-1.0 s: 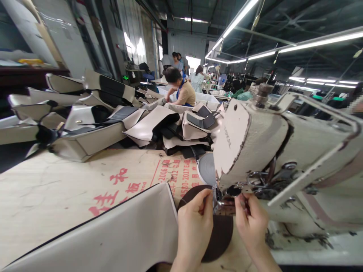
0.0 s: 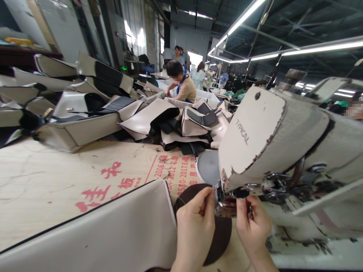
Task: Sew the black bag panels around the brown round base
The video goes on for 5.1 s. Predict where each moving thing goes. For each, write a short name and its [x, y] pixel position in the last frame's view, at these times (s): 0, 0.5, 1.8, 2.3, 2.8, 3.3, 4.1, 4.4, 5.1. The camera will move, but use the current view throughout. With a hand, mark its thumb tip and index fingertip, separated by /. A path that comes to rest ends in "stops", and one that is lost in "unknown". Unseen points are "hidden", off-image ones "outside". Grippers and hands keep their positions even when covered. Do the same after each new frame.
pink thread snips: [250, 211] [250, 212] [237, 217] [238, 216] [237, 217] [247, 212] stops
left hand: [215, 196]/[216, 195] [214, 200]/[216, 196] [218, 216]/[221, 201] [217, 213]/[222, 201] [220, 206]/[222, 206] [211, 195]/[211, 196] stops
right hand: [241, 201]/[240, 201] [240, 201]/[239, 201] [231, 210]/[225, 208] [232, 210]/[226, 207] [232, 210]/[227, 206] [238, 204]/[236, 202] [237, 203]/[237, 205] [237, 204]/[235, 201] [236, 203]/[235, 199]

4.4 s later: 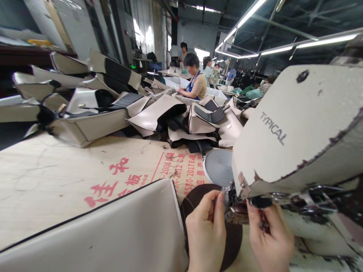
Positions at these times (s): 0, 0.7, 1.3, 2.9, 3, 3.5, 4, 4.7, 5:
pink thread snips: [264, 222] [263, 222] [263, 222] [261, 230] [260, 228] [259, 228] [255, 218] stops
right hand: [253, 211]/[249, 206] [252, 208]/[249, 203] [251, 209]/[249, 204] [244, 218]/[239, 219] [243, 219]/[239, 218] [242, 215]/[242, 213] [240, 207]/[243, 200] [241, 206]/[243, 200] [238, 204]/[242, 200]

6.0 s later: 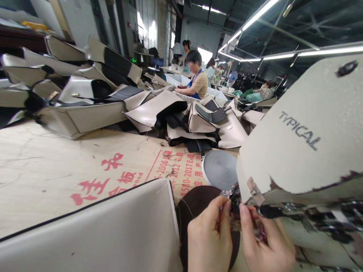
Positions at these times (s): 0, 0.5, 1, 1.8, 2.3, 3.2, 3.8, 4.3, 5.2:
pink thread snips: [260, 229] [260, 229] [259, 229] [259, 230] [257, 221] [262, 224] [270, 227] [277, 231] [289, 247]
left hand: [228, 208]/[231, 205] [226, 208]/[229, 205] [227, 208]/[231, 204] [228, 207]/[233, 203] [230, 205]/[234, 206] [234, 230]/[238, 207] [244, 231]/[251, 234] [231, 213]/[222, 198] [263, 241]/[245, 230]
right hand: [242, 210]/[248, 208] [242, 210]/[248, 209] [241, 210]/[246, 207] [246, 219]/[247, 207] [244, 211]/[247, 218] [250, 219]/[249, 224] [253, 224]/[236, 213] [267, 227]/[257, 232] [269, 238]/[255, 247]

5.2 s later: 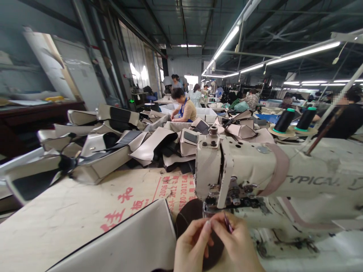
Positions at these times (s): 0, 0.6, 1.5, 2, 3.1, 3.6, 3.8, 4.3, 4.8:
pink thread snips: [228, 224] [224, 215] [222, 216] [228, 229] [207, 234] [208, 237] [214, 234] [207, 238] [208, 235]
left hand: [209, 221]/[209, 221] [198, 220]/[197, 221] [201, 228]/[200, 229] [199, 232]/[197, 232] [204, 213]/[208, 213] [206, 211]/[207, 218] [205, 209]/[206, 218] [208, 208]/[207, 221] [209, 213]/[208, 223]
right hand: [214, 220]/[212, 229] [217, 208]/[216, 210] [215, 211]/[215, 209] [219, 223]/[222, 211] [208, 246]/[208, 237] [199, 240]/[206, 221] [212, 246]/[217, 231] [203, 237]/[209, 223] [207, 230]/[209, 220]

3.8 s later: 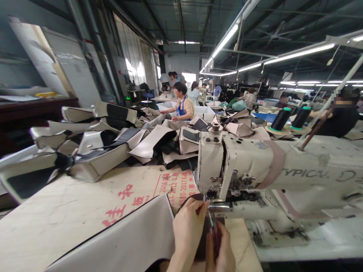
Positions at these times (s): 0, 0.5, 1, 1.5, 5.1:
beige and black leather bag: [126, 239] [126, 239] [126, 239] [126, 239] outside
pink thread snips: [213, 225] [207, 229] [208, 227] [208, 224] [273, 210]
left hand: [205, 203]/[206, 211] [208, 202]/[207, 214] [210, 206]/[208, 216] [205, 225]/[205, 223] outside
right hand: [212, 236]/[216, 223] [204, 228]/[208, 216] [207, 222]/[208, 213] [206, 223]/[207, 214] outside

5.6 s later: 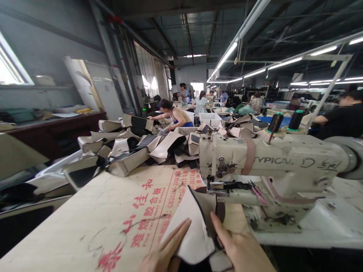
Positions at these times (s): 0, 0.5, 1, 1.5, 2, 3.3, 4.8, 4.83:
beige and black leather bag: [194, 230] [201, 243] [208, 246] [218, 268] outside [207, 233] [206, 231] [206, 230]
right hand: [230, 254]/[210, 214] [219, 232]/[206, 217] [222, 230]/[213, 213] [226, 228]/[212, 225] [221, 214]/[216, 211] [218, 215]/[212, 208] [214, 209]/[211, 214] [213, 208]/[210, 213]

